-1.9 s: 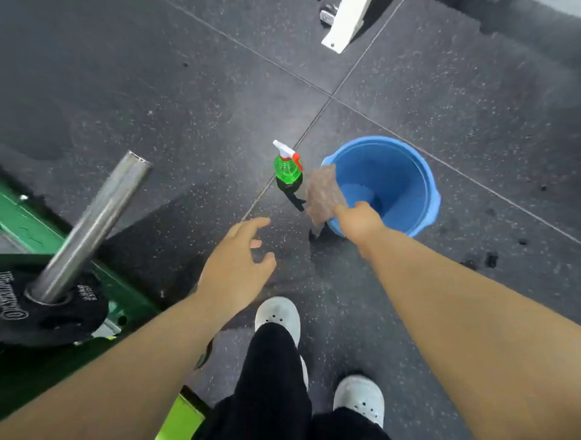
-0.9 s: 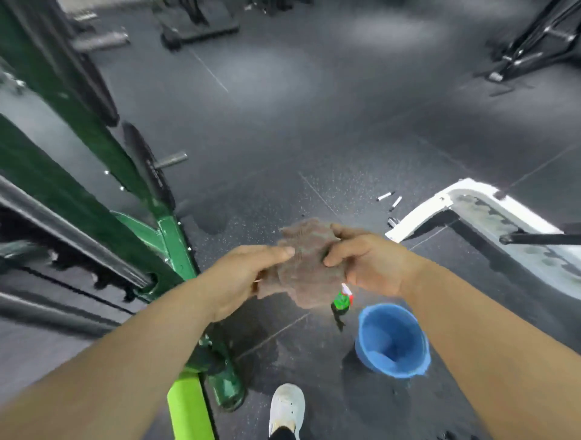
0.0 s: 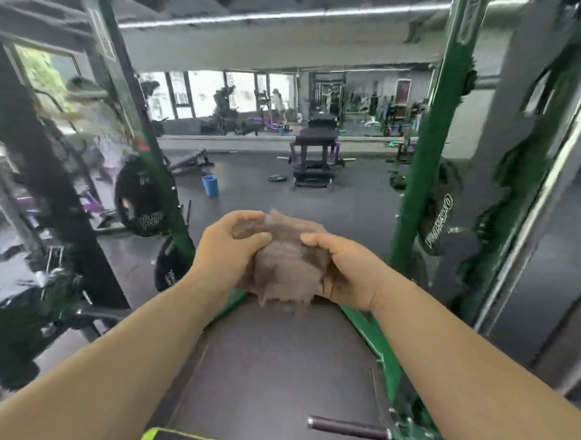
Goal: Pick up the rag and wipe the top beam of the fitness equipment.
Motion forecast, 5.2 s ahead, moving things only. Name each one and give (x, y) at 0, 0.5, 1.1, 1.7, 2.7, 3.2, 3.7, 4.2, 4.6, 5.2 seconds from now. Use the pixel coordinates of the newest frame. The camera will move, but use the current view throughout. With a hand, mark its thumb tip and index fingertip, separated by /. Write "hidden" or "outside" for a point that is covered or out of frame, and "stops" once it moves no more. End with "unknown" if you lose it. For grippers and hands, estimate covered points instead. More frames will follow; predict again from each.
brownish-pink rag: (288, 259) (262, 165) (266, 45) outside outside outside outside outside outside outside
left hand: (273, 236)/(268, 217) (248, 154)/(237, 134) (240, 30)/(235, 19) outside outside outside outside outside outside outside
right hand: (302, 245)/(286, 242) (270, 150)/(264, 151) (277, 34)/(269, 27) outside outside outside outside outside outside outside

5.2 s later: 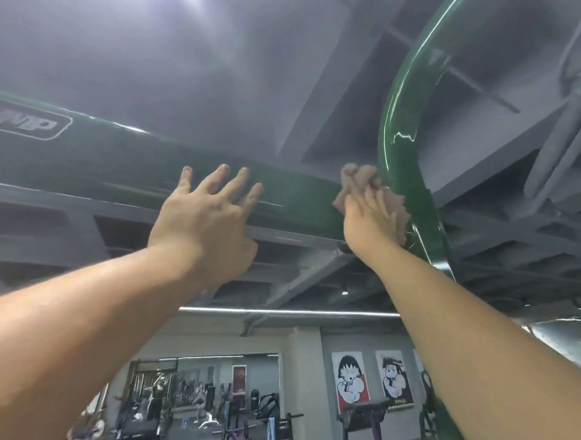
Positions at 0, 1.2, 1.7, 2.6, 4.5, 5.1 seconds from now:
brownish-pink rag: (369, 195) hidden (315, 199) (137, 148) (124, 153) (220, 187)
left hand: (254, 229)/(262, 174) (294, 159)/(285, 152) (327, 178)/(311, 172) (147, 209)/(158, 156) (119, 144)/(122, 125) (228, 225)/(228, 175)
right hand: (352, 200)/(343, 177) (349, 200)/(346, 177) (349, 208)/(349, 180) (321, 203)/(322, 181) (207, 177)/(210, 141) (253, 179)/(246, 148)

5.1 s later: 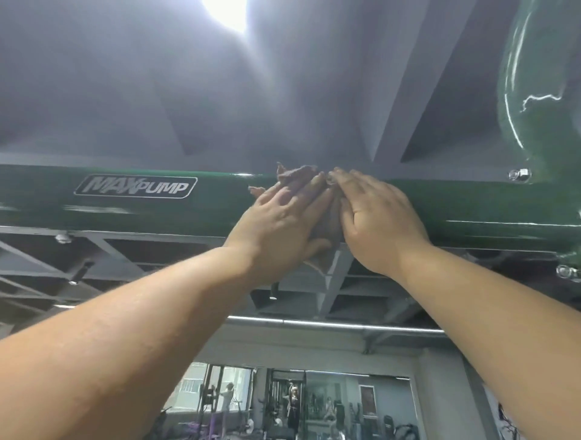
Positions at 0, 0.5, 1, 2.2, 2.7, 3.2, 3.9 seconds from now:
brownish-pink rag: (310, 209) (285, 192) (168, 172) (153, 195) (100, 182) (53, 170) (52, 199)
left hand: (323, 244)/(318, 195) (283, 180)/(275, 172) (157, 165)/(171, 167) (131, 213)/(190, 183) (12, 175)/(42, 165) outside/(20, 167) outside
right hand: (341, 195)/(330, 167) (340, 205)/(335, 175) (247, 193)/(261, 166) (212, 216)/(225, 184) (97, 193)/(103, 156) (49, 152)/(62, 169) (33, 184)/(55, 167)

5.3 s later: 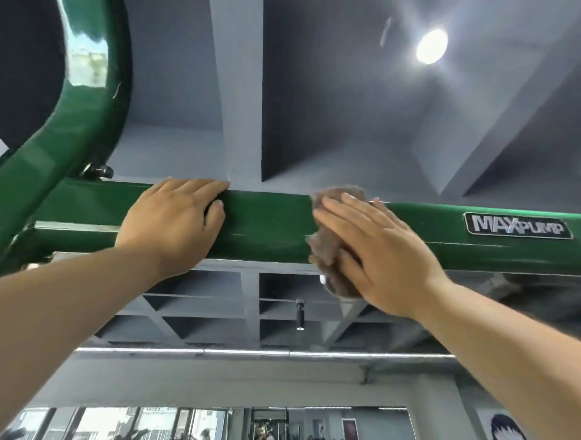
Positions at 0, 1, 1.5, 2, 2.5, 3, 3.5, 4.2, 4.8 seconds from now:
brownish-pink rag: (334, 238) (381, 249) (306, 218) (172, 227) (26, 229) (41, 232) (232, 242) (522, 254) outside
left hand: (218, 196)/(226, 180) (209, 202)/(213, 189) (185, 266)/(202, 242) (39, 262)/(63, 224) outside/(6, 184) outside (139, 221)/(174, 178) (461, 251)/(447, 210) outside
right hand: (331, 241)/(318, 206) (380, 249)/(377, 205) (303, 192)/(300, 209) (167, 220)/(176, 187) (9, 231)/(11, 185) (31, 238)/(25, 184) (242, 268)/(226, 205) (521, 277)/(512, 215) outside

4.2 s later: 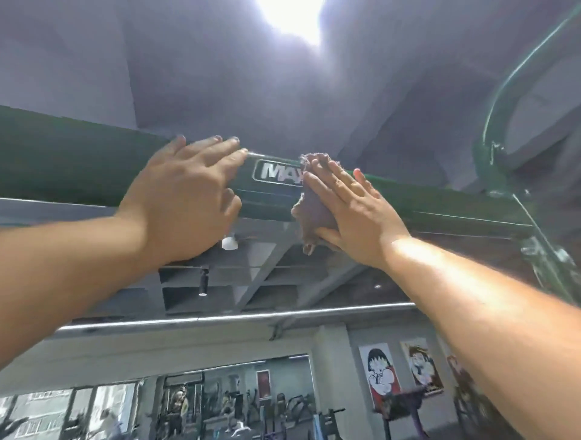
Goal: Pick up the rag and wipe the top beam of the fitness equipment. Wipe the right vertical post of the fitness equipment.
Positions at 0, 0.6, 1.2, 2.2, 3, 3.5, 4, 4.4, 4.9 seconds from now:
brownish-pink rag: (314, 204) (513, 220) (415, 185) outside (71, 435) outside outside outside outside
left hand: (230, 192)/(239, 153) (425, 204)/(408, 197) (365, 176)/(345, 175) outside outside/(78, 434) outside outside outside outside
right hand: (315, 226)/(308, 166) (507, 222)/(498, 200) (420, 174)/(411, 188) outside (72, 392)/(46, 405) outside outside outside outside

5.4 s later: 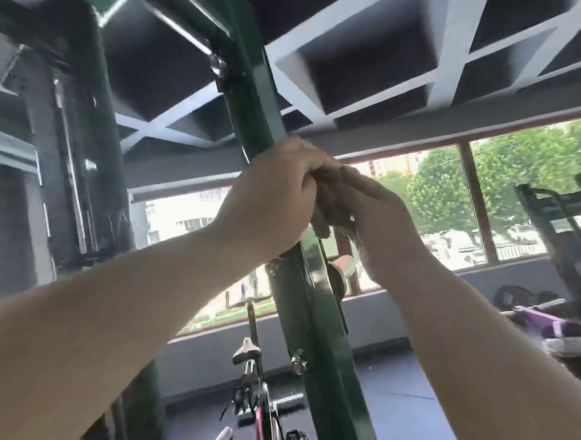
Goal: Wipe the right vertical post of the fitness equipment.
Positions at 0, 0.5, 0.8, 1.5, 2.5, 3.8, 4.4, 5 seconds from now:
brownish-pink rag: (327, 207) outside outside outside (235, 10) (200, 1) (188, 9) outside
left hand: (303, 173)/(339, 166) outside outside outside outside outside (162, 12)/outside outside
right hand: (326, 191)/(319, 184) (277, 37)/(267, 46) outside (229, 1)/outside outside (239, 30)/outside (241, 37)/(237, 2) (247, 2)/outside

